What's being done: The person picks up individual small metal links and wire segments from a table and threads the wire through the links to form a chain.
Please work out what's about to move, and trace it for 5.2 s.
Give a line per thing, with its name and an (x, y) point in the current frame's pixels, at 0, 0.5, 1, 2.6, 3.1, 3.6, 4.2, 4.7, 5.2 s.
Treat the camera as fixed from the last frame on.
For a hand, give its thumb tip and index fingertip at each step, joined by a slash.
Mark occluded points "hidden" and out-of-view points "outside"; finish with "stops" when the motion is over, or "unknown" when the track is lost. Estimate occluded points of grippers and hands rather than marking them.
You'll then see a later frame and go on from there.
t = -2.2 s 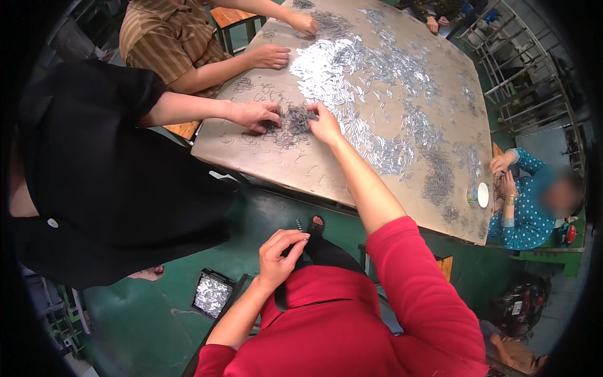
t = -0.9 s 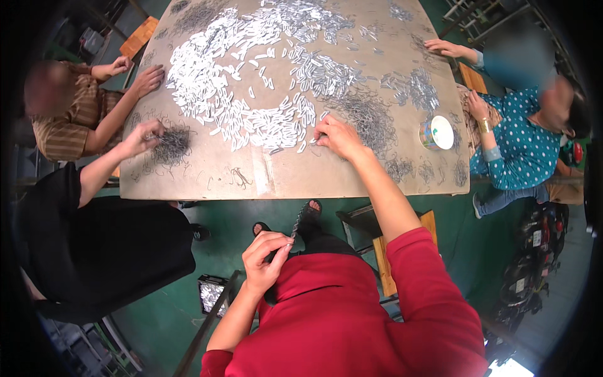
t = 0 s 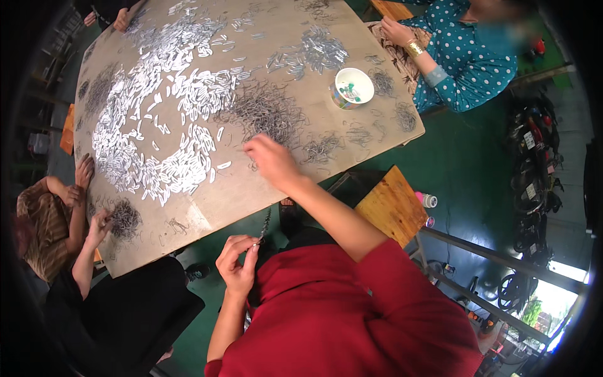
metal link chain: (265, 226) (272, 221) (260, 221) (239, 227) (239, 239) (236, 232) (247, 221) (241, 227) (233, 234)
curved wire segment: hidden hidden hidden (221, 108) (247, 227) (244, 227) (250, 218) (242, 224) hidden
flat silver link: (223, 166) (223, 166) (223, 166) (223, 166) (223, 166) (223, 166) (237, 177) (233, 221) hidden
left hand: (255, 246)/(253, 242) (268, 241)/(266, 238) (259, 238)/(256, 235) (248, 240)/(244, 234) (232, 235)/(230, 229) (221, 201)/(219, 193) (237, 185)/(234, 179) (234, 224)/(234, 218) (233, 239)/(230, 232)
right hand: (251, 154)/(248, 150) (411, 111)/(420, 104) unknown

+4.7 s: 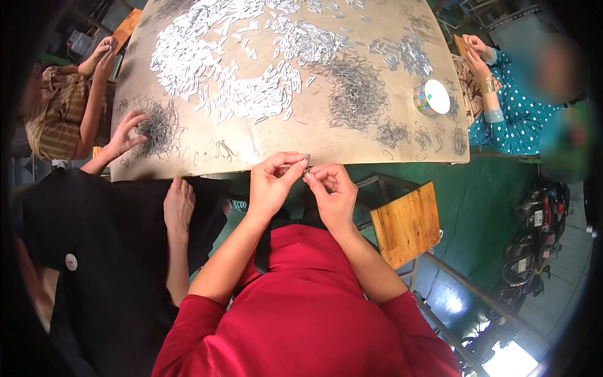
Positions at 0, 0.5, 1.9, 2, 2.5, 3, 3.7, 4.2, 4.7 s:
metal link chain: (307, 171) (295, 174) (313, 168) (313, 167) (321, 164) (327, 164) (337, 165) (323, 161) (331, 162)
left hand: (302, 164)/(304, 158) (292, 180)/(293, 171) (320, 184)/(320, 175) (321, 183)/(321, 174) (331, 178)/(330, 169) unknown
right hand: (309, 176)/(316, 175) (310, 146)/(314, 136) (308, 90)/(309, 77) (308, 94)/(308, 80) (320, 54)/(327, 52) (307, 33)/(311, 33) (305, 60)/(303, 58) (311, 60)/(313, 59) (325, 47)/(327, 44)

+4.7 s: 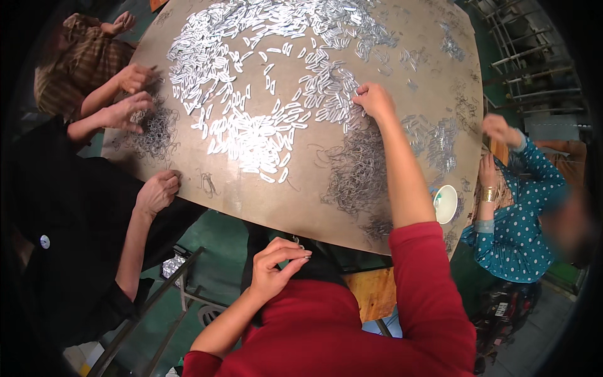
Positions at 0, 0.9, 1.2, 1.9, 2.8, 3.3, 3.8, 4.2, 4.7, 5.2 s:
metal link chain: (304, 244) (317, 253) (315, 256) (301, 244) (321, 261) (300, 244) stops
right hand: (355, 98)/(358, 94) (345, 145)/(349, 141) (311, 151)/(309, 147) (319, 154)/(319, 143) (345, 110)/(352, 110) (358, 134)/(360, 134) (356, 130)/(360, 130) (353, 135)/(357, 132) (363, 100)/(373, 104) (375, 121)/(376, 121)

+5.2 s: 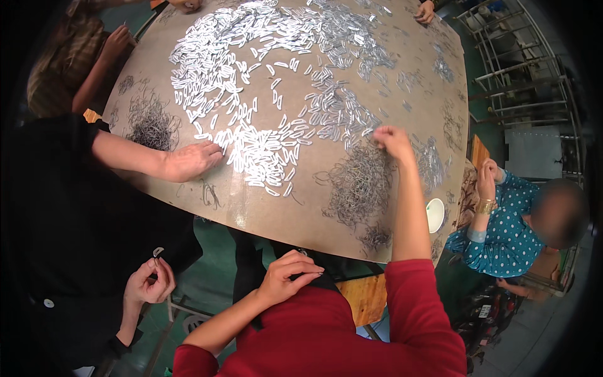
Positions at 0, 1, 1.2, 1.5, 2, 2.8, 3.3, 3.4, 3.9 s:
metal link chain: (304, 253) (304, 254) (302, 254) (301, 253) (304, 279) (276, 273) (265, 269) (263, 267) (274, 260)
curved wire segment: hidden hidden hidden hidden (371, 147) (284, 272) (274, 269) (274, 269) hidden
left hand: (315, 276)/(319, 270) (314, 277)/(317, 270) (316, 278)/(320, 271) (314, 279)/(318, 272) (303, 285)/(306, 279) (271, 275)/(273, 268) (256, 252)/(259, 245) (259, 222)/(261, 213) (274, 204)/(273, 197)
right hand: (370, 137)/(370, 137) (374, 92)/(377, 91) (375, 88)/(379, 89) (373, 130)/(372, 132) (372, 156)/(374, 151) (286, 283)/(297, 273) (277, 277)/(285, 274) (277, 275)/(285, 273) (282, 267)/(287, 266)

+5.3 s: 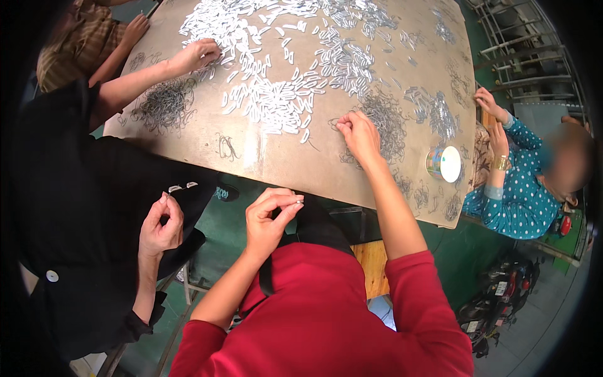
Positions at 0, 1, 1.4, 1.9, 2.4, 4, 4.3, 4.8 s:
metal link chain: (301, 201) (290, 201) (282, 200) (281, 197) (287, 196) (285, 204) (282, 198) (287, 199)
curved wire segment: (334, 123) (298, 196) (298, 203) (302, 196) (304, 193) hidden hidden hidden
left hand: (297, 206)/(298, 199) (285, 204)/(285, 198) (276, 166)/(277, 158) (281, 131)/(281, 121) (279, 141)/(276, 124) (282, 208)/(281, 200) (283, 214)/(283, 208) (287, 215)/(287, 209)
right hand: (339, 126)/(342, 125) (302, 205)/(314, 198) (303, 210)/(315, 208) (307, 200)/(315, 203) (309, 197)/(316, 198) (316, 190)/(320, 183) (353, 140)/(355, 136) (349, 117)/(350, 114)

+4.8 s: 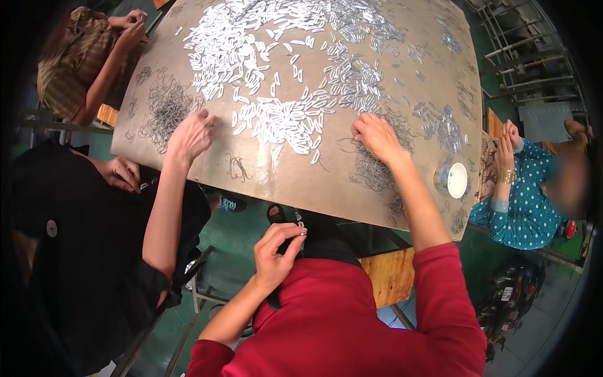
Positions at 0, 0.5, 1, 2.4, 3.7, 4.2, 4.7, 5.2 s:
metal link chain: (300, 221) (296, 222) (303, 237) (294, 233) (301, 223) (307, 238) (305, 228) (320, 240)
curved wire segment: hidden (352, 135) (360, 148) (307, 234) hidden hidden hidden hidden
curved wire segment: hidden hidden hidden hidden hidden hidden (347, 199) (329, 228)
left hand: (299, 236)/(300, 231) (300, 240)/(301, 235) (300, 241)/(301, 236) (277, 148)/(276, 143) (300, 234)/(305, 228) (305, 240)/(306, 231) (300, 232)/(303, 224) (310, 241)/(316, 233)
right hand: (359, 135)/(360, 132) (358, 134)/(358, 131) (363, 144)/(364, 139) (311, 243)/(320, 242) (368, 179)/(369, 174) (371, 175)/(372, 173) (355, 196)/(362, 189) (329, 239)/(342, 233)

